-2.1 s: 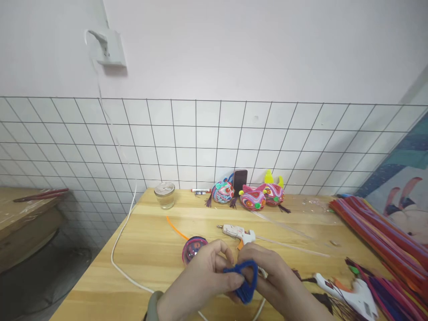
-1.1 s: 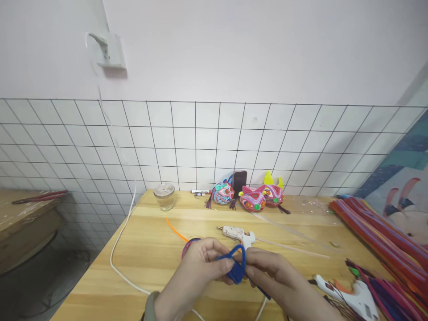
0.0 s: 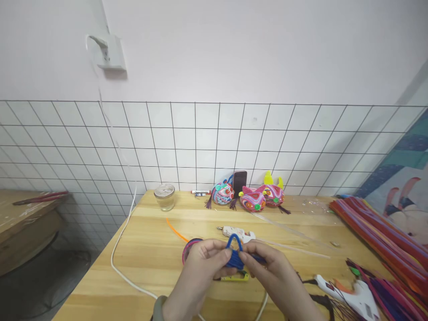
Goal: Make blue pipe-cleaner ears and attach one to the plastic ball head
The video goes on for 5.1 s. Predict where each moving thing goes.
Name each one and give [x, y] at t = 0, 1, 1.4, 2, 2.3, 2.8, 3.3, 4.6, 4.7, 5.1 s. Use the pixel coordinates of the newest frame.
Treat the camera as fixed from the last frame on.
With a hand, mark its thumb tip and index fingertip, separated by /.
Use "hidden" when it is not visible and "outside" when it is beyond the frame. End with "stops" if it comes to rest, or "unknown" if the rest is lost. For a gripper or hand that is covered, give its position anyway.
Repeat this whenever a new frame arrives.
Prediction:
blue pipe-cleaner ear: [234, 253] [232, 251] [233, 247] [230, 246] [235, 242] [233, 243] [231, 248] [226, 249] [224, 252] [228, 264]
left hand: [234, 248]/[234, 250] [234, 247]/[232, 251] [225, 235]/[236, 246] [226, 237]/[233, 246] [231, 243]/[235, 249] [225, 236]/[234, 245] [231, 243]/[230, 247] [227, 242]/[229, 243] [228, 244]/[228, 244] [235, 256]/[236, 257]
right hand: [238, 253]/[238, 265] [237, 252]/[237, 262] [237, 245]/[243, 260] [236, 246]/[240, 261] [241, 241]/[245, 256] [240, 244]/[244, 257] [237, 245]/[240, 264] [241, 256]/[234, 254] [240, 261]/[232, 259] [239, 273]/[227, 274]

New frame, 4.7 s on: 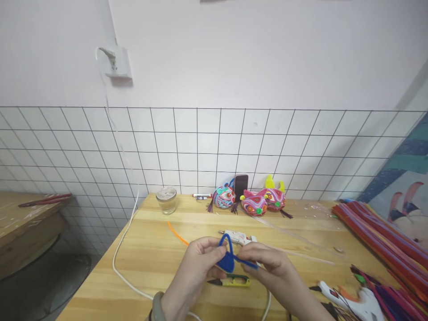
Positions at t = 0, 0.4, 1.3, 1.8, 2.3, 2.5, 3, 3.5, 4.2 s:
blue pipe-cleaner ear: [226, 255] [229, 268] [230, 268] [229, 268] [231, 269] [231, 269] [231, 269] stops
left hand: [230, 247]/[230, 247] [237, 259]/[238, 260] [239, 277]/[236, 257] [235, 277]/[235, 256] [235, 279]/[238, 259] [236, 278]/[238, 255] [239, 272]/[233, 240] [237, 276]/[234, 239] [237, 265]/[230, 234]
right hand: [242, 264]/[234, 262] [241, 276]/[229, 278] [240, 284]/[230, 283] [239, 283]/[230, 282] [237, 279]/[239, 284] [236, 278]/[242, 275] [232, 277]/[240, 272] [235, 277]/[239, 277] [235, 270]/[241, 272]

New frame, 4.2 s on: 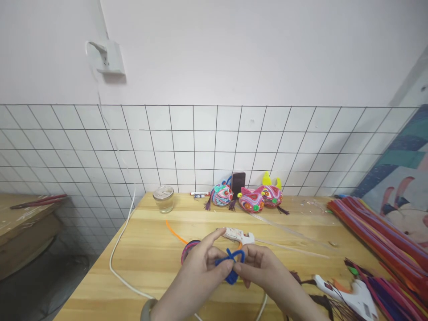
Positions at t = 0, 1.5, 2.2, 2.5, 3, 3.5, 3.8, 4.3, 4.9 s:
blue pipe-cleaner ear: [231, 265] [233, 257] [233, 257] [236, 258] [236, 259] [231, 254] stops
left hand: [233, 262]/[227, 231] [230, 247]/[229, 255] [231, 247]/[230, 255] [230, 249]/[232, 256] [226, 247]/[231, 254] [229, 246]/[227, 252] [230, 247]/[230, 253] [233, 248]/[231, 253] [234, 252]/[231, 252]
right hand: [232, 267]/[237, 269] [235, 254]/[234, 262] [236, 250]/[234, 265] [236, 250]/[237, 264] [238, 250]/[237, 263] [239, 245]/[236, 266] [234, 252]/[234, 264] stops

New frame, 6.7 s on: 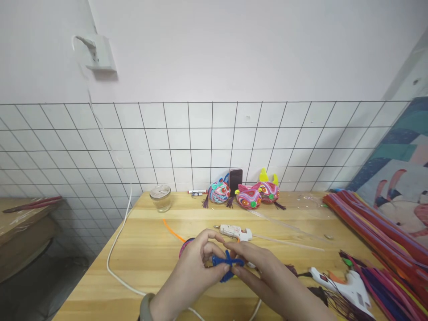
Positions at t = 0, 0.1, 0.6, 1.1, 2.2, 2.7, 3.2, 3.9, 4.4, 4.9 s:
blue pipe-cleaner ear: [227, 265] [227, 262] [233, 255] [224, 256] [222, 255] [221, 256] [225, 257] [224, 256] [225, 256] [225, 266]
left hand: [229, 266]/[225, 244] [227, 264]/[226, 243] [220, 247]/[222, 227] [227, 249]/[222, 235] [227, 247]/[218, 243] [229, 249]/[221, 245] [231, 250]/[222, 247] [227, 248]/[220, 245] [230, 249]/[220, 244] [229, 255]/[227, 251]
right hand: [236, 271]/[223, 248] [236, 267]/[225, 245] [249, 253]/[237, 251] [242, 261]/[229, 255] [236, 262]/[226, 267] [232, 259]/[231, 266] [229, 256]/[234, 251] [230, 256]/[232, 244] [227, 255]/[229, 245] [238, 268]/[227, 267]

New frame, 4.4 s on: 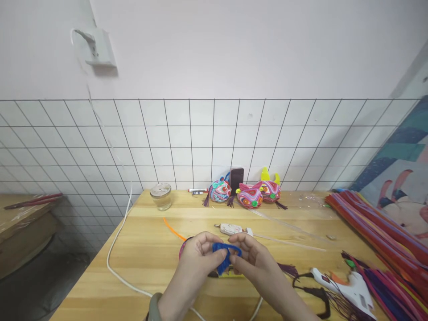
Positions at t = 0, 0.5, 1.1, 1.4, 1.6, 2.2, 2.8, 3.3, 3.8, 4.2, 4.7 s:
blue pipe-cleaner ear: [225, 256] [225, 266] [236, 262] [232, 251] [234, 249] [233, 243] [233, 242] [230, 244] [235, 252] [234, 265] [236, 269]
left hand: [231, 249]/[221, 243] [230, 254]/[227, 250] [237, 262]/[237, 258] [233, 252]/[230, 248] [228, 242]/[233, 248] [229, 245]/[231, 250] [232, 247]/[229, 255] [231, 249]/[231, 253] [234, 251]/[234, 245] [238, 256]/[234, 262] [240, 260]/[237, 266]
right hand: [228, 255]/[230, 245] [239, 268]/[228, 267] [240, 244]/[240, 262] [235, 251]/[236, 261] [236, 249]/[239, 259] [234, 250]/[234, 258] [235, 248]/[237, 258] [235, 247]/[234, 258] [233, 246]/[235, 259] [234, 245]/[237, 262] [229, 247]/[235, 260]

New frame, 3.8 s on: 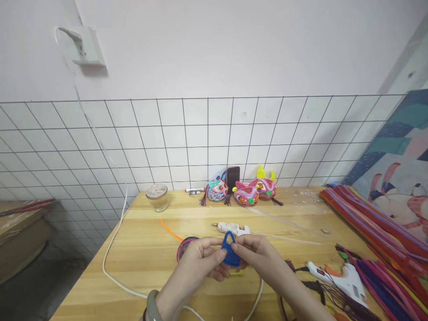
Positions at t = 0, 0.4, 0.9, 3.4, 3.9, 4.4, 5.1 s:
blue pipe-cleaner ear: [231, 251] [231, 264] [232, 268] [174, 222] [178, 224] [168, 224] [170, 226]
left hand: [230, 250]/[230, 244] [234, 255]/[231, 261] [236, 259]/[233, 264] [174, 219]/[174, 218] [177, 221]/[174, 214] [170, 221]/[165, 212] [171, 221]/[165, 215]
right hand: [229, 245]/[232, 258] [229, 244]/[234, 260] [225, 246]/[231, 259] [237, 253]/[256, 276] [235, 257]/[255, 275] [232, 263]/[249, 280] [234, 256]/[252, 274]

